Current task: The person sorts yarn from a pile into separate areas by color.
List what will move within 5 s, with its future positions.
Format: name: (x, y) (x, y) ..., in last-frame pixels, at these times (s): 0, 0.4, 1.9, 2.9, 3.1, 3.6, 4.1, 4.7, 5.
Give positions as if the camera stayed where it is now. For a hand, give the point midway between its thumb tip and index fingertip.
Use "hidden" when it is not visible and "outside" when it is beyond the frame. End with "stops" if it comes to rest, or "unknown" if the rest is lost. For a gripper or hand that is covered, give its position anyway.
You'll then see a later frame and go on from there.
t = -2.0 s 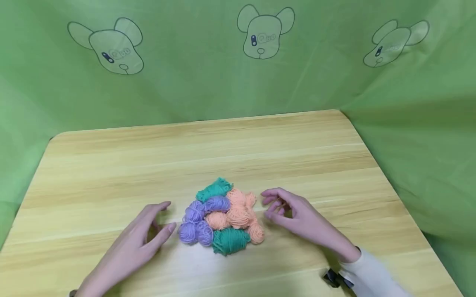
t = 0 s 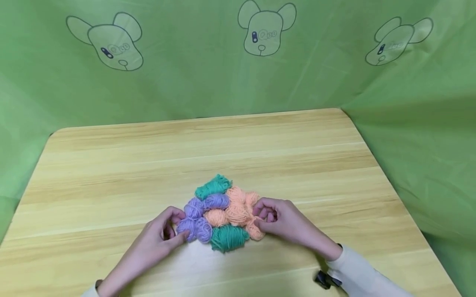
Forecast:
slim peach yarn skein: (254, 218) (255, 213) (287, 181) (319, 177) (322, 177) (336, 178) (341, 181) (341, 186) (343, 186)
right hand: (266, 220) (270, 215) (311, 185) (342, 181) (344, 182) (357, 183) (363, 186) (359, 190) (359, 190)

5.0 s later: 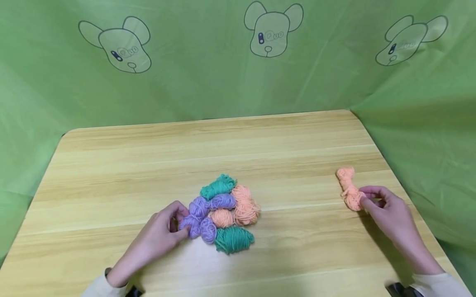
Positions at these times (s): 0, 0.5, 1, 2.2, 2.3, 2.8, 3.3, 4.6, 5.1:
large purple yarn skein: (195, 217) (191, 212) (186, 209) (159, 197) (155, 196) (146, 197) (135, 198) (122, 205) (121, 207)
left hand: (202, 224) (197, 222) (191, 219) (167, 207) (164, 206) (154, 206) (143, 208) (131, 212) (130, 212)
right hand: (369, 193) (371, 188) (367, 182) (320, 175) (317, 177) (298, 183) (278, 191) (259, 211) (262, 211)

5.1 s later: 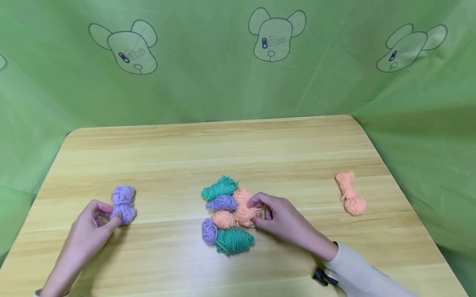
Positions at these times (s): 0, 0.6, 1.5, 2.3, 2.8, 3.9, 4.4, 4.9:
thick peach yarn skein: (245, 208) (248, 207) (275, 191) (306, 183) (319, 184) (336, 189) (339, 189) (340, 188)
left hand: (132, 212) (130, 206) (151, 207) (187, 215) (202, 219) (219, 223) (223, 225) (222, 226)
right hand: (262, 213) (266, 210) (293, 194) (326, 186) (341, 186) (355, 192) (361, 192) (363, 189)

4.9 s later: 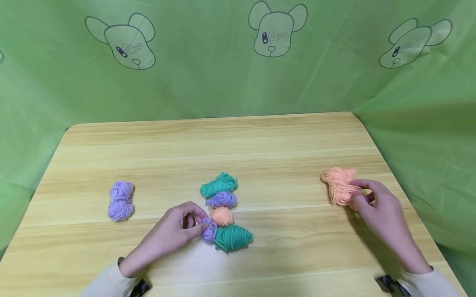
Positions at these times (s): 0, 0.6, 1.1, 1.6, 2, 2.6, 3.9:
thick peach yarn skein: (338, 186) (326, 188) stops
small purple yarn ball: (209, 230) (207, 233) (202, 226) (193, 216) (185, 211) (169, 203) (145, 196)
left hand: (220, 223) (215, 226) (208, 221) (198, 212) (189, 207) (174, 200) (150, 192)
right hand: (363, 187) (365, 183) (351, 181) (329, 182) (312, 186) (289, 194) (244, 214)

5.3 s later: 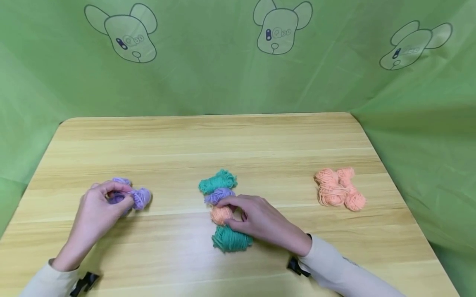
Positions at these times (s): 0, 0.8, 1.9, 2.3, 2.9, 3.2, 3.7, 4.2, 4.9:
small peach yarn ball: (221, 214) (225, 215) (234, 210) (243, 204) (268, 190) (287, 180) (316, 173) (336, 173) (343, 177)
left hand: (147, 194) (147, 192) (182, 193) (202, 194) (217, 198) (222, 200) (224, 201) stops
right hand: (233, 213) (239, 215) (247, 210) (259, 205) (284, 190) (302, 180) (331, 173) (350, 173) (359, 178)

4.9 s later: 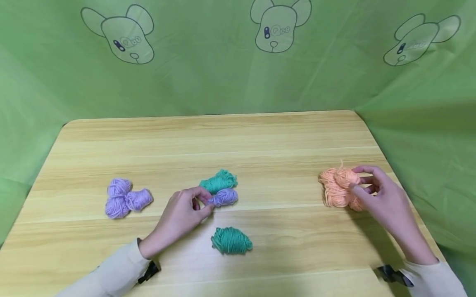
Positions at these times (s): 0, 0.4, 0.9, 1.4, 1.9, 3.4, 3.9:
oval purple yarn ball: (225, 197) (224, 197) (223, 202) (222, 200) (218, 198) (181, 184) (169, 179)
left hand: (225, 204) (223, 206) (222, 204) (221, 203) (218, 201) (182, 189) (169, 183)
right hand: (363, 178) (365, 180) (362, 177) (362, 176) (361, 175) (340, 170) (314, 176)

